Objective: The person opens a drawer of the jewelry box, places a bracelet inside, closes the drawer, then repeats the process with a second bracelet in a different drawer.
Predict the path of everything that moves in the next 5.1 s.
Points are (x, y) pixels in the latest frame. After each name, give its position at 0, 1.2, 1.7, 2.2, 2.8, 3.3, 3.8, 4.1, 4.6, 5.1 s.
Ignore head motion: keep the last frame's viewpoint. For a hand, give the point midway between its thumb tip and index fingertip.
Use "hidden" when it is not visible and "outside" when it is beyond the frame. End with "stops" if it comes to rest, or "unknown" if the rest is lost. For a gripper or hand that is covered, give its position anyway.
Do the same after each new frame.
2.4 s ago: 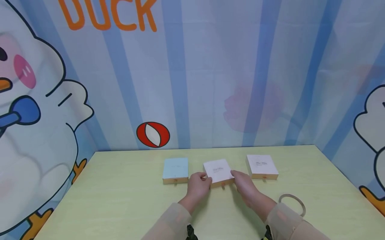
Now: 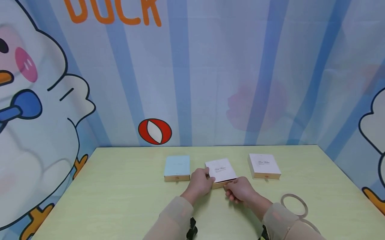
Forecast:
right hand: (222, 183) (224, 186) (224, 187) (224, 188) (225, 190) (225, 192) (226, 193) (226, 194) (227, 196) (228, 198)

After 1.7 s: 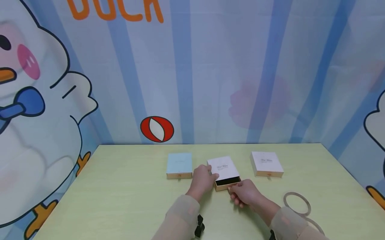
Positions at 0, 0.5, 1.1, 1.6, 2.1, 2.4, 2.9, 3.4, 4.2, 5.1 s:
right hand: (226, 185) (226, 186) (227, 188) (227, 190) (228, 192) (229, 193) (229, 195) (230, 196) (231, 198) (231, 200)

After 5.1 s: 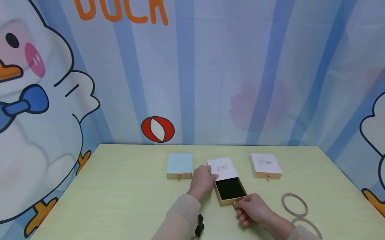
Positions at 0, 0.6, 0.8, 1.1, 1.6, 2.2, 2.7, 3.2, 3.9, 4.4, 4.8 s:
right hand: (231, 200) (231, 202) (231, 202) (231, 202) (231, 203) (232, 202) (232, 200) (236, 198) (242, 197) (246, 196) (250, 195)

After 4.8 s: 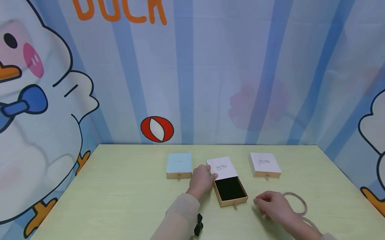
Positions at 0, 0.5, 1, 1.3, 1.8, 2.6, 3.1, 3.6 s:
right hand: (249, 194) (254, 193) (260, 191) (264, 190) (269, 189) (279, 187) (284, 186) (289, 185)

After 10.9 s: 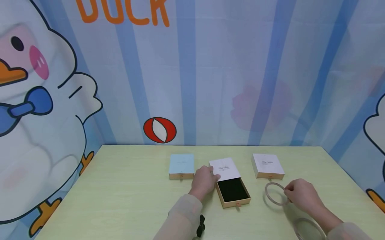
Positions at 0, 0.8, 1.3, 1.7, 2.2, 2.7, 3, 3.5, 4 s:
pale translucent bangle bracelet: (277, 194) (271, 193) (268, 192) (265, 192) (260, 190) (256, 189) (253, 189) (249, 189) (245, 189)
right hand: (278, 186) (272, 186) (269, 185) (266, 184) (262, 183) (258, 182) (256, 181) (252, 181) (248, 180)

